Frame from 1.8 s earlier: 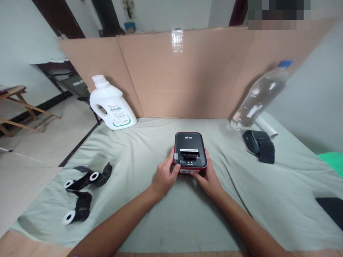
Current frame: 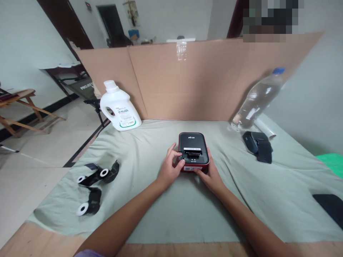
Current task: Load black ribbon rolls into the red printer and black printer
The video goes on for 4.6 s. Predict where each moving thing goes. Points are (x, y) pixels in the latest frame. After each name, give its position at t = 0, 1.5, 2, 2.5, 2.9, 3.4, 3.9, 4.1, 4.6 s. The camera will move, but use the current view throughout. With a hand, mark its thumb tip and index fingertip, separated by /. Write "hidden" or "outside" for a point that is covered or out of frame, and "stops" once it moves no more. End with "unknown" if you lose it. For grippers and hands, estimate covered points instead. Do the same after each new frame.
red printer with black lid: (193, 151) (192, 150) (192, 148) (192, 148) (192, 149) (192, 149) (183, 140) stops
nearly empty black ribbon roll: hidden (155, 134) (119, 147) stops
black ribbon roll with white core: (86, 179) (86, 179) (86, 179) (86, 179) (85, 179) (69, 173) (172, 160) (188, 150) (194, 142)
left hand: (182, 160)/(181, 157) (157, 136)/(156, 129) (119, 150)/(116, 146) (82, 165)/(79, 162) (84, 186)/(90, 177) (72, 174)/(71, 175) (184, 154)/(184, 158) (195, 143)/(199, 147) (203, 167)/(199, 179)
right hand: (194, 168)/(206, 147) (196, 166)/(204, 147) (197, 166)/(205, 148) (196, 167)/(205, 147) (196, 167)/(205, 147) (196, 167)/(204, 147) (184, 162)/(173, 149) (192, 152)/(181, 145) (197, 140)/(193, 137)

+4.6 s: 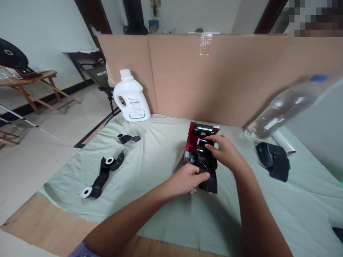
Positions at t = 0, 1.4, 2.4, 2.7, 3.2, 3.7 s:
red printer with black lid: (198, 146) (208, 148) (206, 148) (206, 148) (205, 150) (201, 147)
left hand: (212, 174)/(205, 186) (204, 172)/(201, 190) (190, 147)/(185, 154) (191, 150)/(185, 155) (190, 151)/(182, 157) (189, 152)/(185, 154)
right hand: (207, 144)/(203, 139) (215, 149)/(216, 147) (215, 152)/(211, 146) stops

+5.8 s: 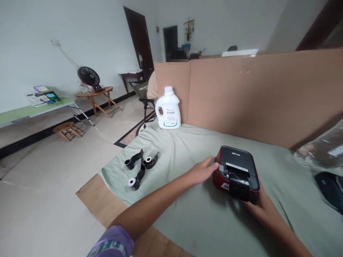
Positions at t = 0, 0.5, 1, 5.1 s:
red printer with black lid: (236, 171) (185, 138) (164, 134) (163, 134)
left hand: (218, 166)/(214, 157) (176, 136)/(179, 130) (157, 130)/(158, 128) unknown
right hand: (239, 194)/(247, 170) (185, 153)/(192, 133) (164, 143)/(173, 130) unknown

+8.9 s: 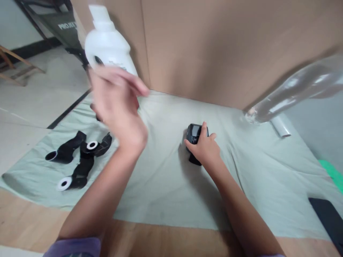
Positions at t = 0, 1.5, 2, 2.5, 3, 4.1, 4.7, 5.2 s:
small black printer: (196, 142) (199, 144) (199, 142) (200, 140) (201, 135) (200, 137) (207, 145) (207, 145)
black ribbon roll with white core: (72, 181) (72, 181) (72, 181) (72, 181) (72, 181) (72, 181) (89, 150) (206, 133)
black ribbon roll with white core: hidden hidden hidden (201, 134) (184, 137) (110, 168) stops
right hand: (186, 139)/(206, 123) (210, 140)/(208, 132) (210, 140)/(207, 132) (212, 140)/(207, 132) (217, 140)/(209, 133) (215, 140)/(208, 133) (214, 141)/(211, 131) (211, 134)/(203, 128)

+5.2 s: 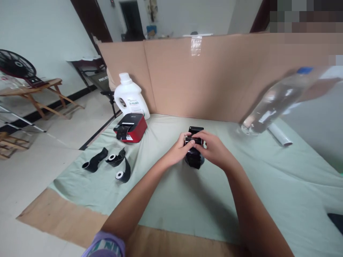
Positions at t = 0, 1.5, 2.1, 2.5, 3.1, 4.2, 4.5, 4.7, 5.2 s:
small black printer: (195, 154) (195, 150) (195, 153) (195, 154) (200, 155) (269, 153) stops
left hand: (194, 142)/(192, 139) (194, 165)/(194, 173) (195, 169)/(194, 175) (196, 170)/(192, 176) (196, 148)/(196, 144) (246, 145)/(242, 142) (133, 111)/(132, 111) (124, 120)/(121, 121) (127, 124)/(132, 121)
right hand: (196, 143)/(191, 140) (200, 138)/(203, 129) (199, 147)/(196, 140) (198, 148)/(198, 141) (213, 155)/(208, 146) unknown

